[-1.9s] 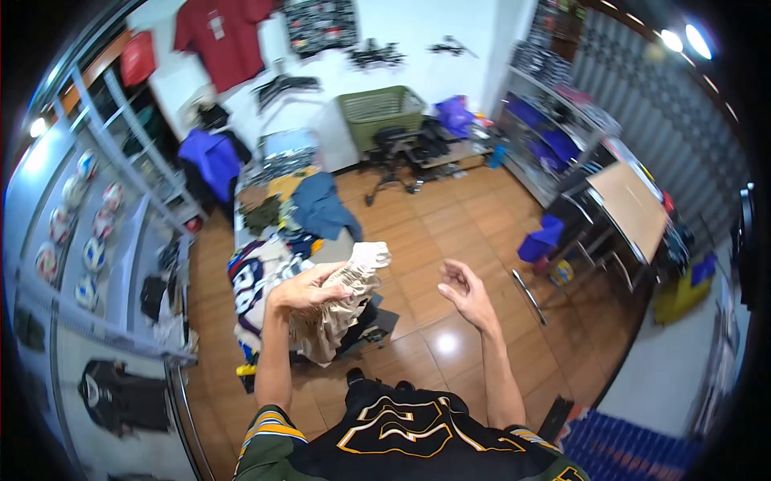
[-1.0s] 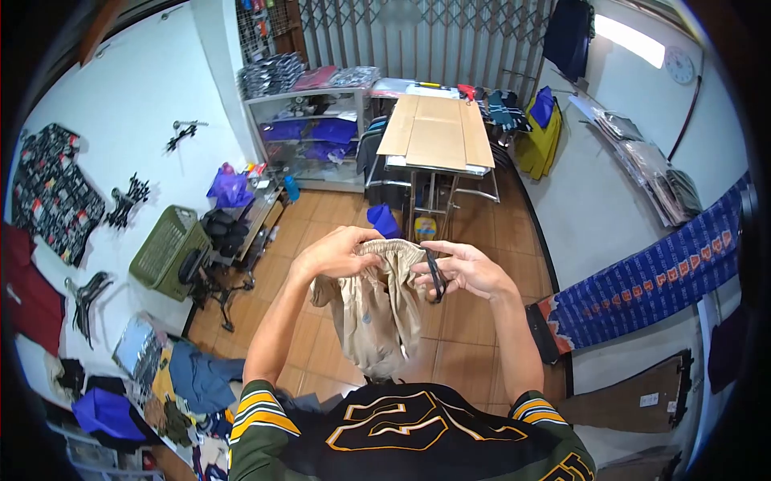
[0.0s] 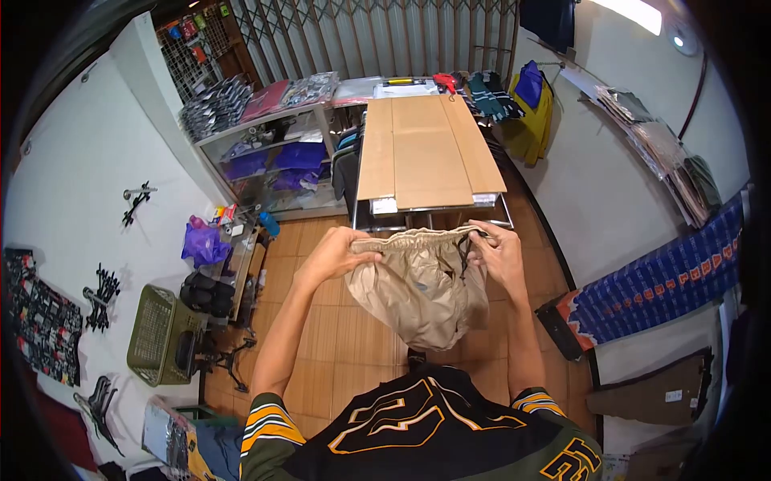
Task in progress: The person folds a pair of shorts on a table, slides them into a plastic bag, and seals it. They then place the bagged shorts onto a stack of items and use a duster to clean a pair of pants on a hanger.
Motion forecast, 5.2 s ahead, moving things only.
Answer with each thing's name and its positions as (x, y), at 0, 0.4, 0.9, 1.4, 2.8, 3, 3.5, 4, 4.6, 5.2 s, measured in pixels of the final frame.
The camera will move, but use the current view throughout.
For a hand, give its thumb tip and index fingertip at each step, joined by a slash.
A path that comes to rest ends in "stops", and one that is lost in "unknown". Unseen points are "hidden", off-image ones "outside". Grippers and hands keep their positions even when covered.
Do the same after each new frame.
beige shorts: (419, 284) (415, 194) (399, 191) (409, 191) (410, 163) (408, 164) (406, 153) (406, 133) (409, 132) (408, 126)
left hand: (380, 262)/(377, 252) (379, 168)/(377, 154) (363, 163)/(361, 151) (288, 222)/(289, 220) (409, 139)/(409, 133) (408, 136)/(409, 132) (412, 125)/(417, 120) (408, 104)/(413, 102) stops
right hand: (470, 234)/(470, 223) (467, 165)/(467, 161) (433, 166)/(449, 157) (405, 172)/(433, 162) (406, 163)/(418, 162) (404, 163)/(415, 164) (406, 153)/(415, 154) (409, 153)/(421, 157) (412, 151)/(424, 154) (408, 177)/(411, 188)

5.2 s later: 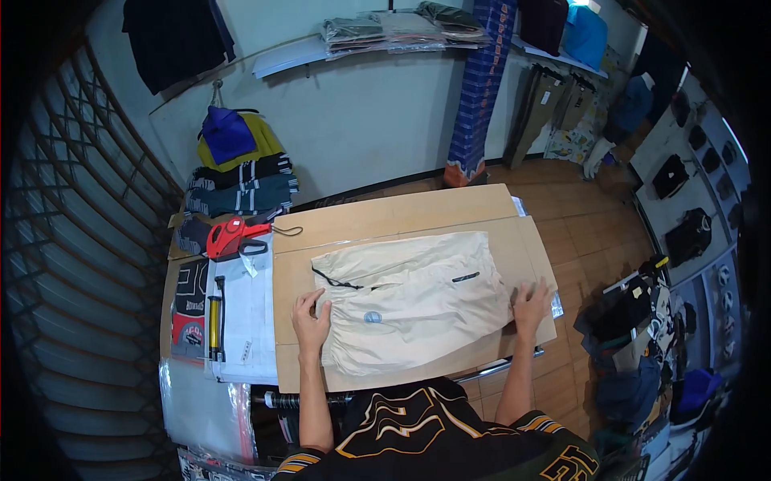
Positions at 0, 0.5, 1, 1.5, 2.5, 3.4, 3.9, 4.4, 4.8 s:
beige shorts: (407, 301) (413, 300) (416, 293) (368, 350) (368, 350) (354, 304) (355, 284) (354, 284) (350, 289)
cardboard folding board: (407, 281) (410, 281) (423, 274) (382, 279) (404, 284) stops
left hand: (328, 304)/(322, 291) (361, 299)/(352, 282) (396, 294)/(392, 274) (291, 342)/(281, 336) (359, 330)/(338, 314) (363, 317)/(314, 303) (369, 275)/(338, 251) (341, 297)/(326, 283) (248, 381)/(236, 381)
right hand: (523, 284)/(542, 276) (549, 280)/(566, 278) (572, 286)/(542, 269) (413, 310)/(410, 295) (430, 324)/(432, 337) (365, 290)/(369, 267) (391, 322)/(402, 296) (374, 288)/(384, 262) (347, 279)/(356, 247)

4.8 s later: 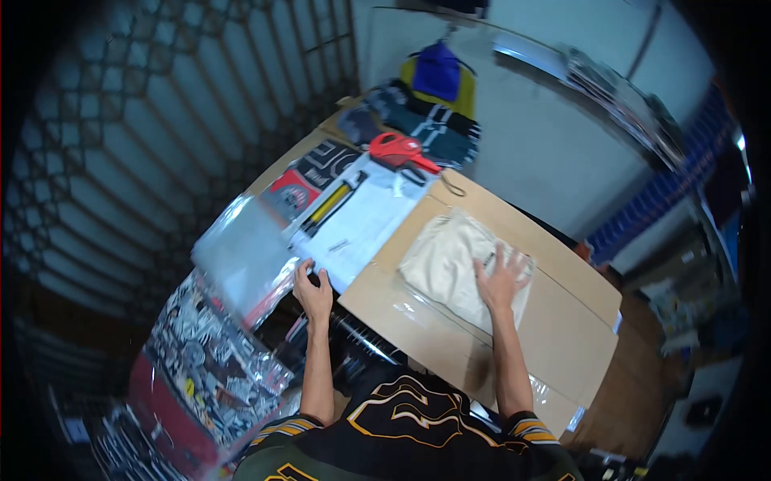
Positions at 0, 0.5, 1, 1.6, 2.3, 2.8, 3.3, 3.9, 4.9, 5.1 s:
clear plastic bag: (247, 257) (247, 258) (249, 256) (542, 321) (621, 365) (651, 378) (630, 385) (629, 381) (601, 369) (602, 370)
left hand: (321, 269)/(310, 261) (279, 288)/(277, 286) (286, 263)/(281, 259) (527, 333)/(535, 322) (580, 387)/(592, 378) (617, 344)/(620, 339) (623, 332)/(622, 327) (615, 325)/(615, 320) (564, 288)/(567, 281) (542, 289)/(552, 280)

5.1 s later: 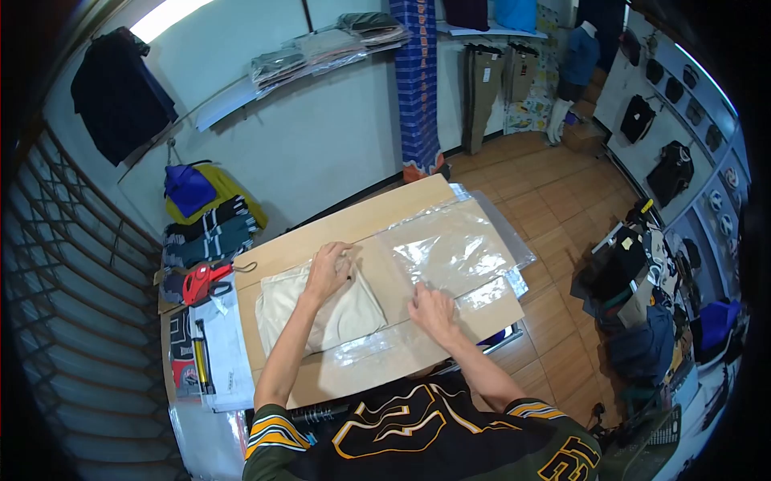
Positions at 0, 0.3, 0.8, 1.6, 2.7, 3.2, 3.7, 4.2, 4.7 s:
beige shorts: (319, 307) (317, 307) (344, 295) (363, 281) (469, 242) (469, 246) (479, 240) (558, 178) (497, 212)
clear plastic bag: (455, 253) (450, 253) (445, 254) (449, 245) (461, 248) (459, 249) (471, 245) (552, 185) (491, 217)
left hand: (350, 262)/(350, 248) (358, 301)/(348, 269) (397, 309)/(386, 260) (397, 302)/(393, 265) (476, 281)/(463, 238) (426, 282)/(412, 265) (408, 297)/(394, 288) (423, 293)/(409, 281) (418, 291)/(399, 277)
right hand: (413, 301)/(419, 295) (404, 282)/(409, 280) (407, 270)/(413, 272) (413, 278)/(419, 279) (511, 265)/(515, 266) (507, 223)/(501, 231) (511, 212)/(508, 211) (568, 152)/(562, 148) (509, 154)/(494, 151)

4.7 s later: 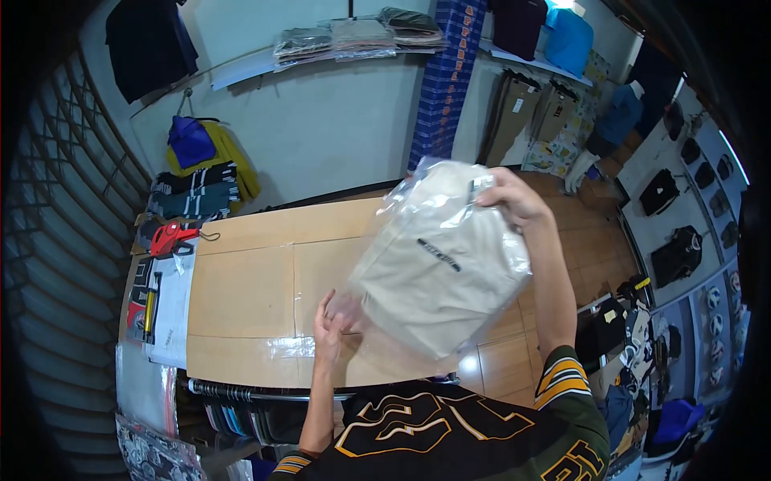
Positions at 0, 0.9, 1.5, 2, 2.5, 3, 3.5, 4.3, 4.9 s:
beige shorts: (443, 260) (393, 261) (395, 264) (393, 267) (394, 269) (395, 270) (396, 271) (394, 280) (390, 283)
clear plastic bag: (436, 263) (394, 271) (392, 279) (391, 281) (392, 283) (394, 283) (394, 284) (394, 290) (389, 293)
left hand: (345, 313)/(336, 292) (360, 328)/(358, 311) (333, 340)/(322, 327) (325, 341)/(316, 331) (324, 342)/(316, 332) (325, 342)/(318, 333) (332, 344)/(323, 336) (339, 345)/(329, 330) (344, 347)/(343, 337)
right hand: (480, 198)/(465, 189) (456, 312)/(465, 301) (449, 342)/(455, 335) (444, 346)/(453, 336) (444, 348)/(453, 339) (444, 349)/(455, 341) (443, 349)/(455, 341) (437, 345)/(453, 338) (429, 348)/(444, 340)

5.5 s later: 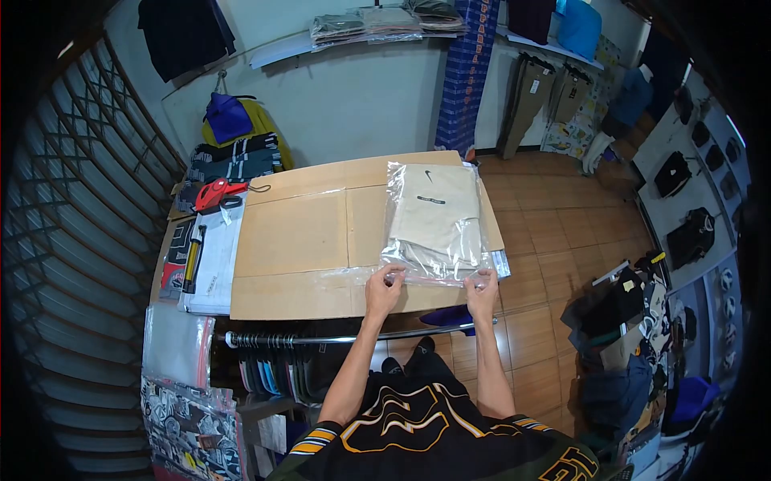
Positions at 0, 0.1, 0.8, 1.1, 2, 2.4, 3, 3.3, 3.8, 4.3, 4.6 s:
beige shorts: (436, 216) (436, 216) (437, 216) (436, 216) (438, 216) (438, 216) (437, 217) (438, 218) (443, 223) (533, 265) (563, 293)
clear plastic bag: (436, 225) (436, 224) (436, 225) (436, 224) (437, 225) (437, 225) (436, 227) (437, 229) (440, 234) (532, 276) (561, 298)
left hand: (402, 274)/(401, 269) (403, 274)/(402, 268) (411, 276)/(410, 270) (412, 278)/(411, 271) (422, 278)/(418, 271) (423, 278)/(419, 271) (381, 277)/(370, 269) (379, 277)/(372, 270) (394, 248)/(387, 251) (507, 260)/(501, 257) (561, 259)/(554, 256)
right hand: (467, 280)/(481, 271) (467, 280)/(480, 271) (460, 278)/(474, 272) (458, 280)/(471, 273) (449, 280)/(463, 274) (448, 280)/(463, 275) (483, 282)/(500, 280) (489, 280)/(498, 279) (475, 256)/(478, 254) (557, 298)/(551, 292) (579, 311)/(570, 307)

